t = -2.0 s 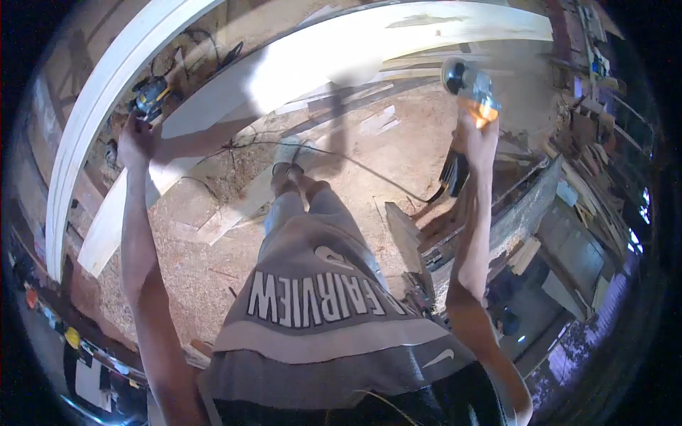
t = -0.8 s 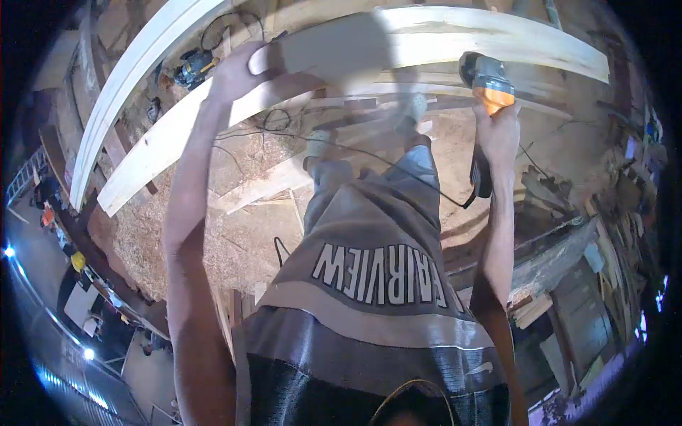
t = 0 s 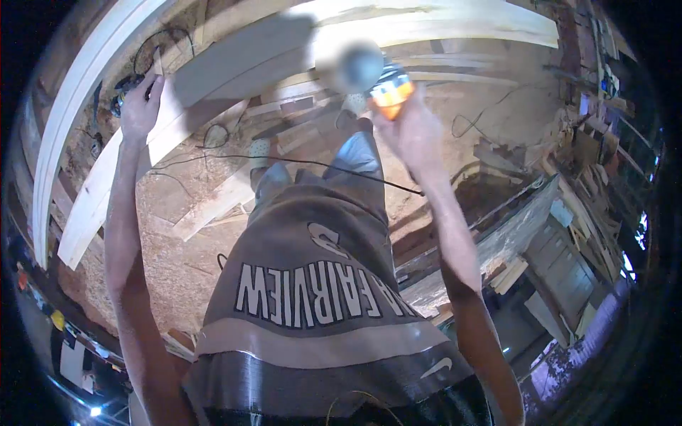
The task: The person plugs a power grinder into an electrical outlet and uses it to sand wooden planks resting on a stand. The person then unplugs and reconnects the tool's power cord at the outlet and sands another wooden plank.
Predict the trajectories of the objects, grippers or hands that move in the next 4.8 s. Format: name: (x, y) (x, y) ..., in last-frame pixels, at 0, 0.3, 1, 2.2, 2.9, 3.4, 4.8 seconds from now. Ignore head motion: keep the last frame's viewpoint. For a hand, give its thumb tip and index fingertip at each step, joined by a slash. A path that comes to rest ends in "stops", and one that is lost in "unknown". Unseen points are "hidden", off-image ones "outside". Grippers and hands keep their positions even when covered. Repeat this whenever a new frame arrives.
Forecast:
orange and black angle grinder: (392, 96) (487, 69) (512, 133) (320, 64) (443, 49) (396, 64) (450, 45)
long pale wooden plank: (240, 66) (252, 59) (190, 89) (241, 54) (240, 54) (236, 55) (287, 34)
left hand: (161, 77)/(159, 77) (159, 78)/(154, 80) (317, 60)/(330, 8) (173, 64)/(172, 55) (171, 65)/(170, 57) (169, 67)/(168, 58) (258, 4)/(242, 13)
right hand: (377, 111)/(409, 94) (475, 74)/(495, 76) (510, 132)/(502, 131) (323, 86)/(347, 60) (428, 58)/(448, 61) (388, 76)/(414, 61) (449, 59)/(464, 47)

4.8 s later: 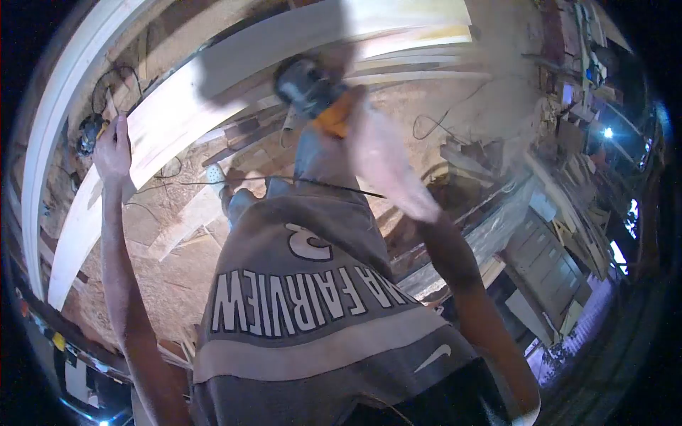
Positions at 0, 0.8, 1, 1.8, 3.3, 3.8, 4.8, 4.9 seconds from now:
orange and black angle grinder: (330, 110) (457, 106) (442, 121) (426, 121) (284, 85) (400, 38) (399, 34) (433, 29)
long pale wooden plank: (181, 104) (167, 124) (139, 138) (139, 138) (176, 74) (197, 65) stops
left hand: (121, 117)/(120, 118) (114, 148)/(98, 155) (167, 183)/(158, 202) (166, 196)/(167, 189) (162, 52)/(156, 59) (153, 58)/(150, 70) stops
right hand: (325, 136)/(356, 107) (445, 108)/(445, 101) (442, 110)/(432, 110) (424, 111)/(413, 89) (287, 105)/(313, 76) (387, 50)/(416, 40) (388, 46)/(417, 37) (420, 37)/(445, 36)

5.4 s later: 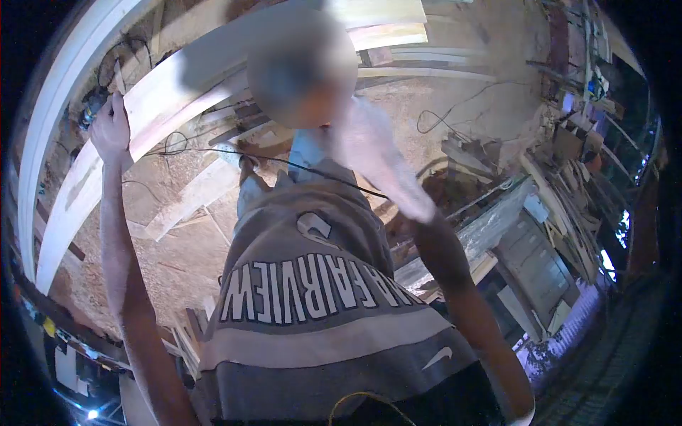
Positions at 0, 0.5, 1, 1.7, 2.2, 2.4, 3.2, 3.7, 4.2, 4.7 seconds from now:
orange and black angle grinder: (313, 104) (447, 64) (333, 100) (449, 75) (347, 89) (443, 66) (458, 74) (467, 78) (479, 81) (490, 84)
right hand: (314, 124)/(350, 93) (428, 74)/(452, 72) (330, 117)/(362, 89) (426, 84)/(450, 79) (331, 104)/(367, 80) (421, 75)/(450, 72) (301, 128)/(332, 99) (445, 80)/(471, 83) (331, 123)/(359, 97) (473, 87)/(479, 88)

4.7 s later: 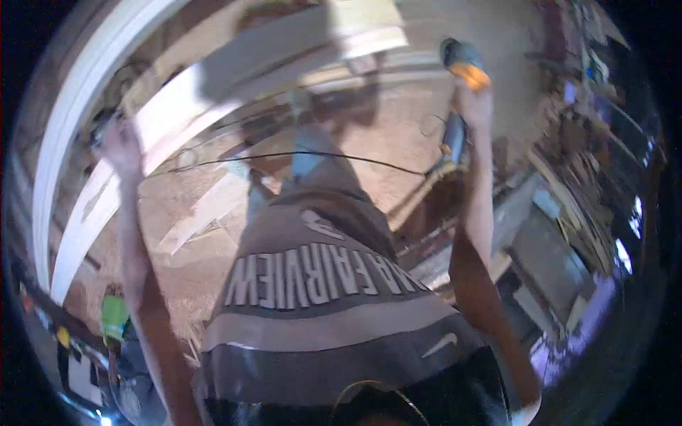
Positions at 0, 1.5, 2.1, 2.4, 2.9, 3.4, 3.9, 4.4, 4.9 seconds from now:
orange and black angle grinder: (470, 77) (257, 150) (412, 137) (336, 104) (233, 68) (202, 119) (406, 150) (221, 92) (292, 86)
long pale wooden plank: (165, 119) (129, 163) (120, 154) (106, 146) (104, 144) (71, 190) (97, 168) (121, 149) (139, 140)
left hand: (133, 121)/(122, 116) (125, 179)/(119, 156) (109, 187)/(107, 149) (97, 180)/(104, 139) (98, 167)/(92, 145) (93, 168)/(85, 152) (86, 194)/(83, 184) (99, 191)/(89, 181) (99, 194)/(88, 178)
right hand: (453, 83)/(461, 83) (243, 161)/(272, 141) (393, 143)/(409, 128) (314, 122)/(338, 97) (210, 92)/(255, 61) (191, 149)/(214, 105) (384, 151)/(395, 138) (209, 119)/(252, 85) (271, 109)/(319, 76)

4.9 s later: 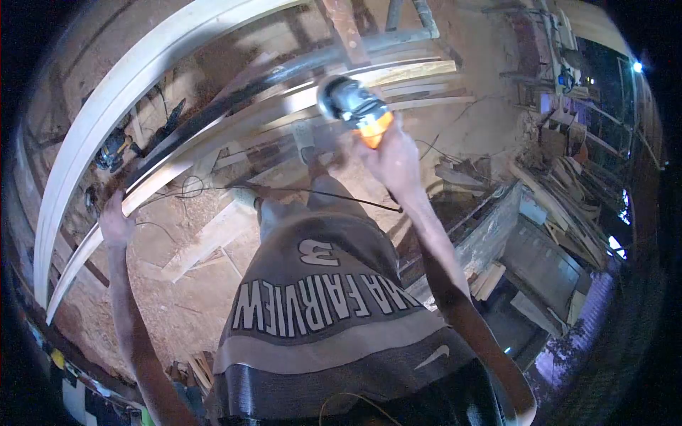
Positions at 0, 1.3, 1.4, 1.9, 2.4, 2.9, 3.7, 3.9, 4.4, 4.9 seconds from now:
orange and black angle grinder: (371, 124) (447, 102) (452, 101) (366, 117) (474, 89) (418, 97) (248, 148) (162, 198) (338, 132) (138, 224)
long pale wooden plank: (181, 158) (201, 146) (200, 135) (207, 134) (210, 134) (216, 130) (156, 175) (150, 175) (151, 183) (130, 200)
left hand: (132, 209)/(120, 190) (125, 219)/(112, 202) (122, 219)/(110, 203) (120, 223)/(107, 211) (122, 224)/(108, 210) (120, 223)/(107, 212) (135, 211)/(122, 193) (112, 230)/(101, 217) (108, 237)/(96, 226) (109, 235)/(97, 221)
right hand: (354, 141)/(390, 117) (432, 109)/(453, 103) (437, 107)/(457, 101) (367, 131)/(399, 117) (462, 95)/(476, 97) (407, 115)/(431, 104) (240, 170)/(268, 150) (170, 214)/(187, 188) (315, 146)/(350, 137) (142, 238)/(160, 216)

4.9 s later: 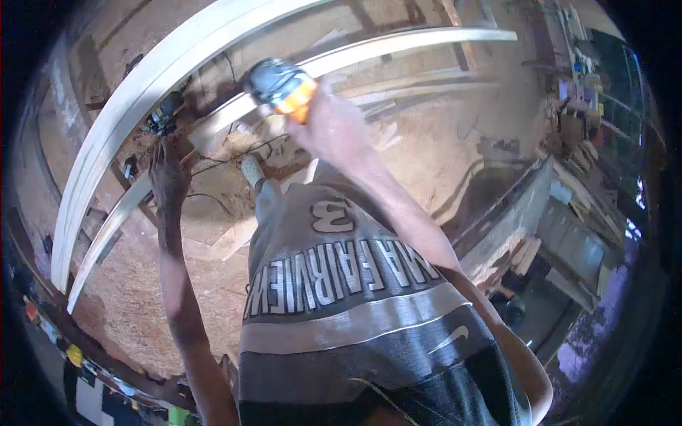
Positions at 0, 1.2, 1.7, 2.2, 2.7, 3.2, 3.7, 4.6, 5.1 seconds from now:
orange and black angle grinder: (295, 99) (366, 76) (146, 205) (303, 114) (184, 166) (274, 153) (162, 230) (226, 164) (213, 200)
long pale wooden plank: (234, 110) (208, 132) (198, 135) (190, 146) (222, 109) (195, 154) (212, 153) (193, 164) (200, 151)
left hand: (189, 156)/(177, 134) (135, 205)/(127, 195) (114, 227)/(99, 214) (108, 236)/(101, 225) (113, 227)/(103, 218) (138, 221)/(128, 205) (118, 257)/(109, 245) (123, 244)/(112, 230) (101, 259)/(91, 248)
right hand: (301, 114)/(333, 92) (345, 91)/(367, 82) (158, 217)/(168, 193) (284, 133)/(319, 119) (193, 186)/(208, 161) (257, 175)/(287, 154) (172, 245)/(181, 221) (218, 182)/(241, 159) (206, 215)/(218, 194)

